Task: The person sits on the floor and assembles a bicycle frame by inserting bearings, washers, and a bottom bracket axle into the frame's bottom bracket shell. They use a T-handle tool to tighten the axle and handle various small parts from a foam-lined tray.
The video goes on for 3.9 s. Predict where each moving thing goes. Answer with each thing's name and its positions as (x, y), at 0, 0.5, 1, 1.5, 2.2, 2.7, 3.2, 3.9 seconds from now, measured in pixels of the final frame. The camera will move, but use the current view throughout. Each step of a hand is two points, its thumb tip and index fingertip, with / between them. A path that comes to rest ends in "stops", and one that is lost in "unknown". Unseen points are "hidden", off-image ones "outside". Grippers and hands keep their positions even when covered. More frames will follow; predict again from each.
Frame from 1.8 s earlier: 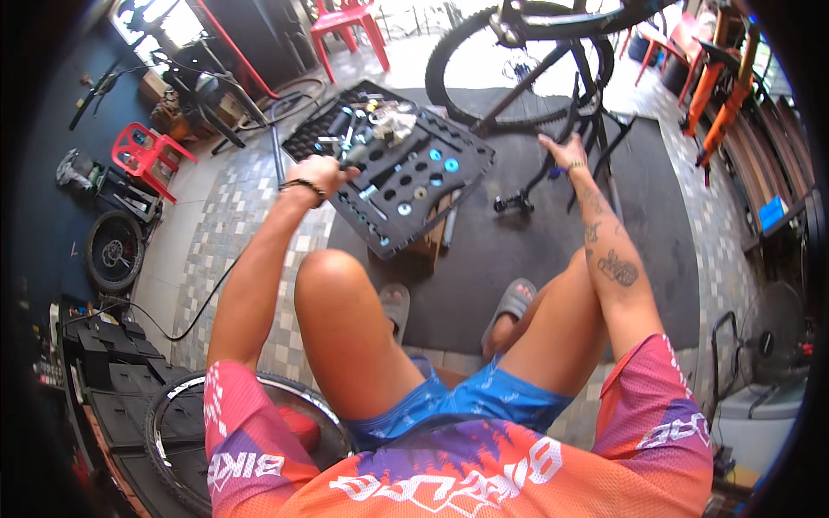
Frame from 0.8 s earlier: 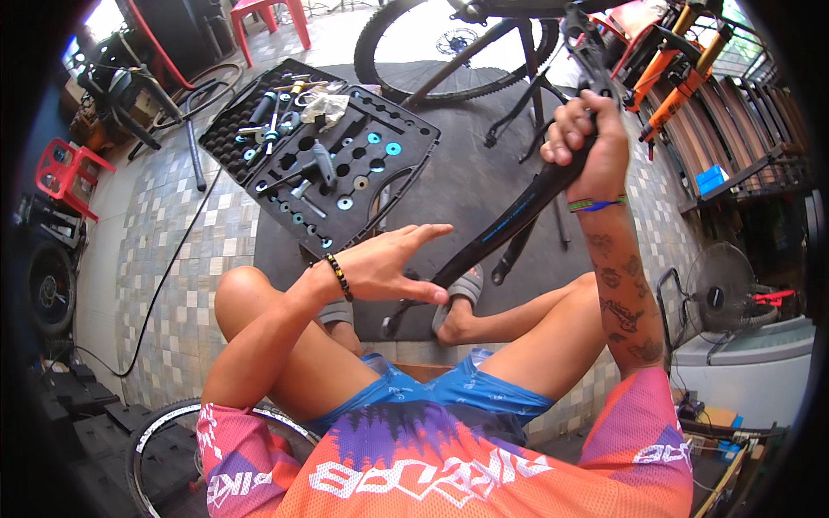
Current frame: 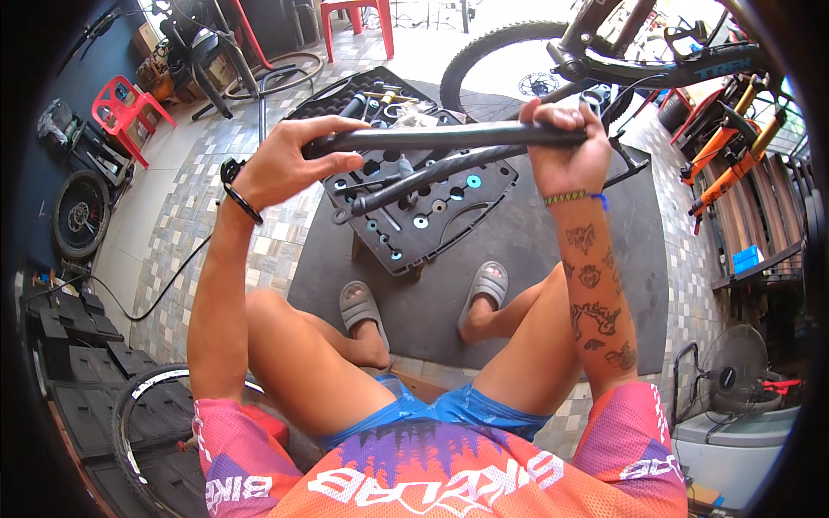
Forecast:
black bicycle swingarm with derailleur: (447, 137) (476, 168) (475, 180) (484, 226) (506, 238) (496, 250) (498, 284) (522, 293)
left hand: (357, 162)/(362, 132) (419, 184)/(435, 150) (436, 195)/(430, 158) (362, 255)/(355, 195) (387, 234)/(388, 211) (353, 218)/(361, 194) (299, 255)/(316, 237) (261, 250)/(276, 236)
right hand: (583, 106)/(583, 127) (586, 150)/(558, 157) (575, 134)/(584, 134) (455, 231)/(447, 196) (439, 238)/(448, 203) (575, 178)/(553, 206) (610, 156)/(595, 170) (623, 155)/(616, 167)

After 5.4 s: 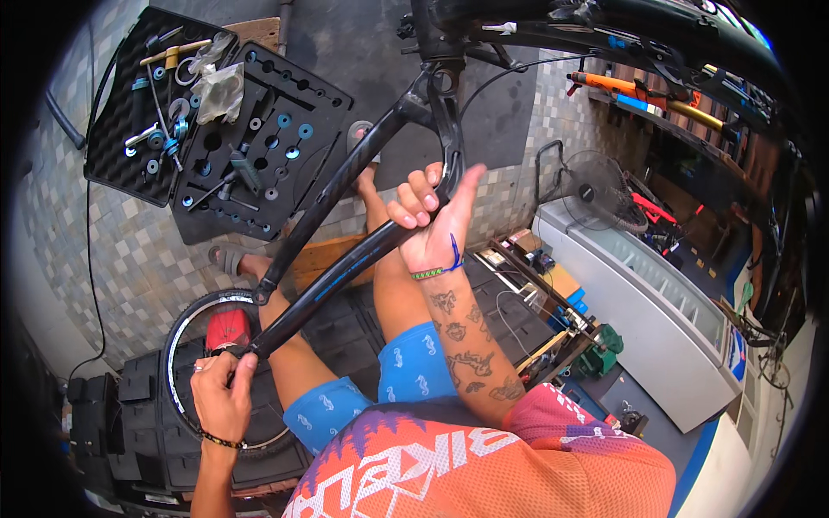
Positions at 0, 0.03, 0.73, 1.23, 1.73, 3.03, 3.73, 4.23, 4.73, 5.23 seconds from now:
black bicycle swingarm with derailleur: (356, 263) (355, 263) (350, 249) (318, 179) (249, 173) (249, 173) (249, 173) (295, 183) (297, 185) (313, 166)
black bearing press cup: hidden hidden hidden hidden hidden outside (226, 490) (170, 270) (194, 207) (198, 251)
left hand: (242, 357)/(234, 378) (242, 352)/(232, 376) (215, 365)/(206, 385) (176, 215)/(182, 204) (175, 325)/(168, 314) outside outside (171, 315)/(141, 301) (204, 240)/(186, 215) (212, 264)/(191, 243)
right hand: (487, 165)/(439, 183) (492, 168)/(440, 183) (492, 143)/(446, 160) (492, 118)/(447, 127) (446, 159)/(403, 163) (135, 306)/(146, 292) (260, 256)/(276, 242) (218, 227)/(192, 189) (224, 230)/(225, 204) (231, 237)/(229, 217)

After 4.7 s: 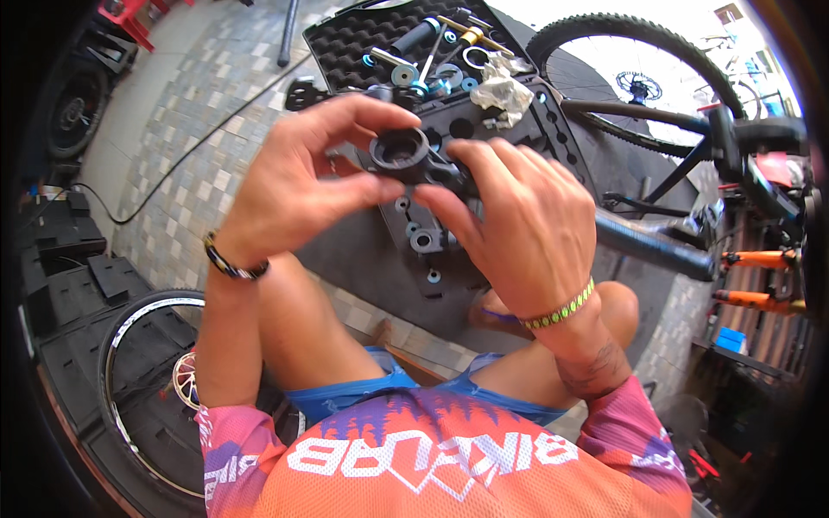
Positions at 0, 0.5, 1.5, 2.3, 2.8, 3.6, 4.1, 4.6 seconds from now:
black bicycle swingarm with derailleur: (570, 218) (577, 222) (560, 223) (546, 218) (563, 211) (556, 246) (547, 222) (551, 225)
black bearing press cup: (399, 149) (376, 195) hidden (432, 195) stops
silver metal tube: (389, 58) (389, 58) (389, 58) (389, 58) (389, 58) (389, 58) outside (423, 254)
left hand: (387, 182)/(409, 124) (364, 220)/(379, 155) (412, 221)/(421, 185) (331, 77)/(348, 59) (387, 250)/(409, 257) (329, 11)/outside outside (418, 256)/(432, 236)
right hand: (429, 196)/(466, 165) (422, 219)/(446, 190) (457, 222)/(478, 171) (474, 218)/(496, 176) (480, 202)/(499, 174) (500, 246)/(504, 229) (476, 212)/(487, 197) (481, 221)/(497, 201)

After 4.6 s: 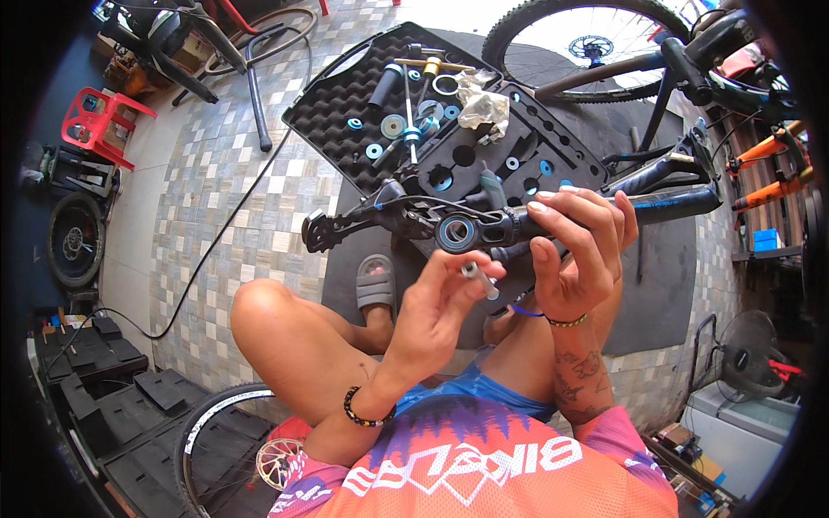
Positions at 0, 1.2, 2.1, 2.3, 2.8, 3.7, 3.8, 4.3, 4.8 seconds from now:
black bicycle swingarm with derailleur: (583, 214) (584, 213) (585, 225) (587, 223) (588, 221) (585, 225) (584, 226) (587, 221) (602, 227)
silver metal tube: (479, 278) (450, 215) (281, 126) (325, 105) stops
small blue bearing drift: (355, 123) (355, 123) (355, 123) (355, 123) (308, 86) hidden hidden hidden hidden
left hand: (478, 282)/(484, 260) (442, 267)/(436, 180) (288, 136)/(275, 122) (329, 109)/(318, 92) (279, 82)/(308, 71) (459, 269)/(459, 253) (460, 269)/(458, 253) (439, 261)/(431, 241) (394, 115)/(398, 102)
right hand: (527, 232)/(534, 210) (530, 228)/(538, 208) (536, 238)/(543, 225) (531, 239)/(537, 228) (526, 236)/(536, 221) (522, 240)/(536, 220) (522, 242)/(535, 219) (521, 248)/(537, 228) (538, 264)/(545, 249)

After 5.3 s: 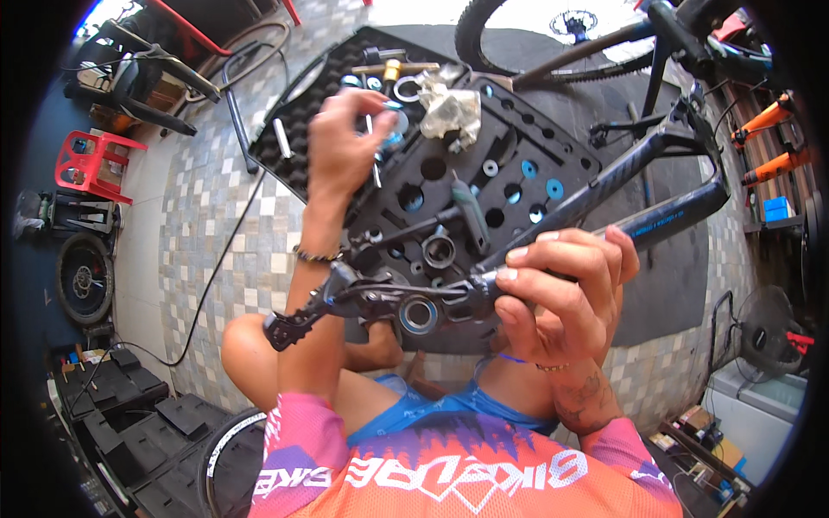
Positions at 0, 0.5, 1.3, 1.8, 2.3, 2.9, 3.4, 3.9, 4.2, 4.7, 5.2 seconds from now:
black bicycle swingarm with derailleur: (576, 256) (552, 266) (577, 276) (591, 271) (577, 289) (556, 280) (561, 274) (572, 260) (547, 174) (549, 204) (522, 199)
grey washer-shaped bearing drift: (490, 168) (490, 168) (490, 168) (493, 171) (466, 135) (402, 300) (327, 263) (253, 222) (214, 199) (315, 102) hidden
left hand: (392, 114)/(381, 108) (441, 310)/(440, 299) (362, 264)/(344, 245) (488, 176)/(495, 163) (463, 146)/(470, 127) (441, 309)/(444, 295) (448, 315)/(444, 280) (381, 314)/(368, 301) (210, 198)/(225, 191) (316, 105)/(323, 98) (372, 86)/(379, 75)
right hand: (495, 296)/(509, 276) (489, 287)/(506, 261) (505, 329)/(523, 299) (499, 339)/(518, 311) (510, 328)/(530, 299) (503, 296)/(520, 273) (503, 320)/(519, 292) (550, 429)/(552, 384) (511, 281)/(525, 193) (573, 153)/(545, 152) (519, 199)/(453, 187)

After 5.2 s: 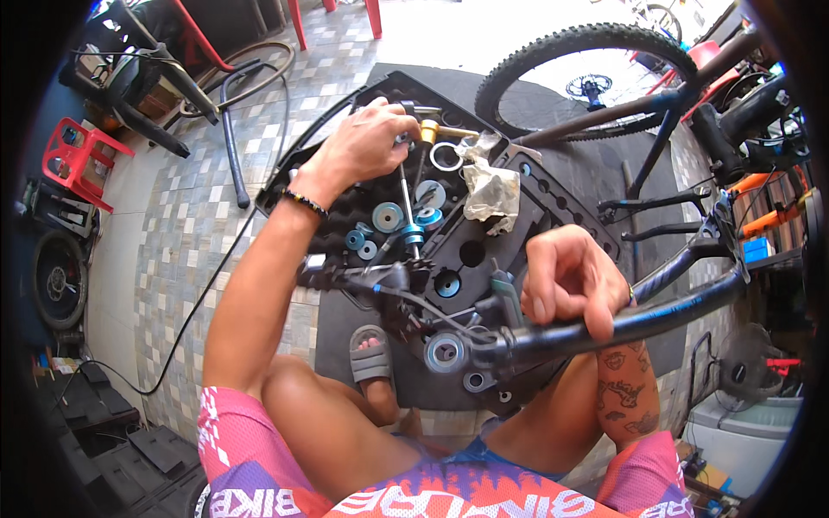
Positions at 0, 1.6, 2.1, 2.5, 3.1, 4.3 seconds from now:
black bicycle swingarm with derailleur: (602, 330) (622, 380) (624, 389) (647, 406) (616, 381) (607, 382)
left hand: (405, 143)/(413, 131) (461, 390)/(470, 375) (458, 387)/(461, 367) (457, 389)/(465, 369) (454, 389)/(461, 368) (453, 414)/(457, 387)
right hand: (604, 335)/(529, 304) (618, 383)/(494, 340) (611, 398)/(528, 362) (678, 408)/(580, 394) (610, 398)/(514, 348) (602, 417)/(485, 346)

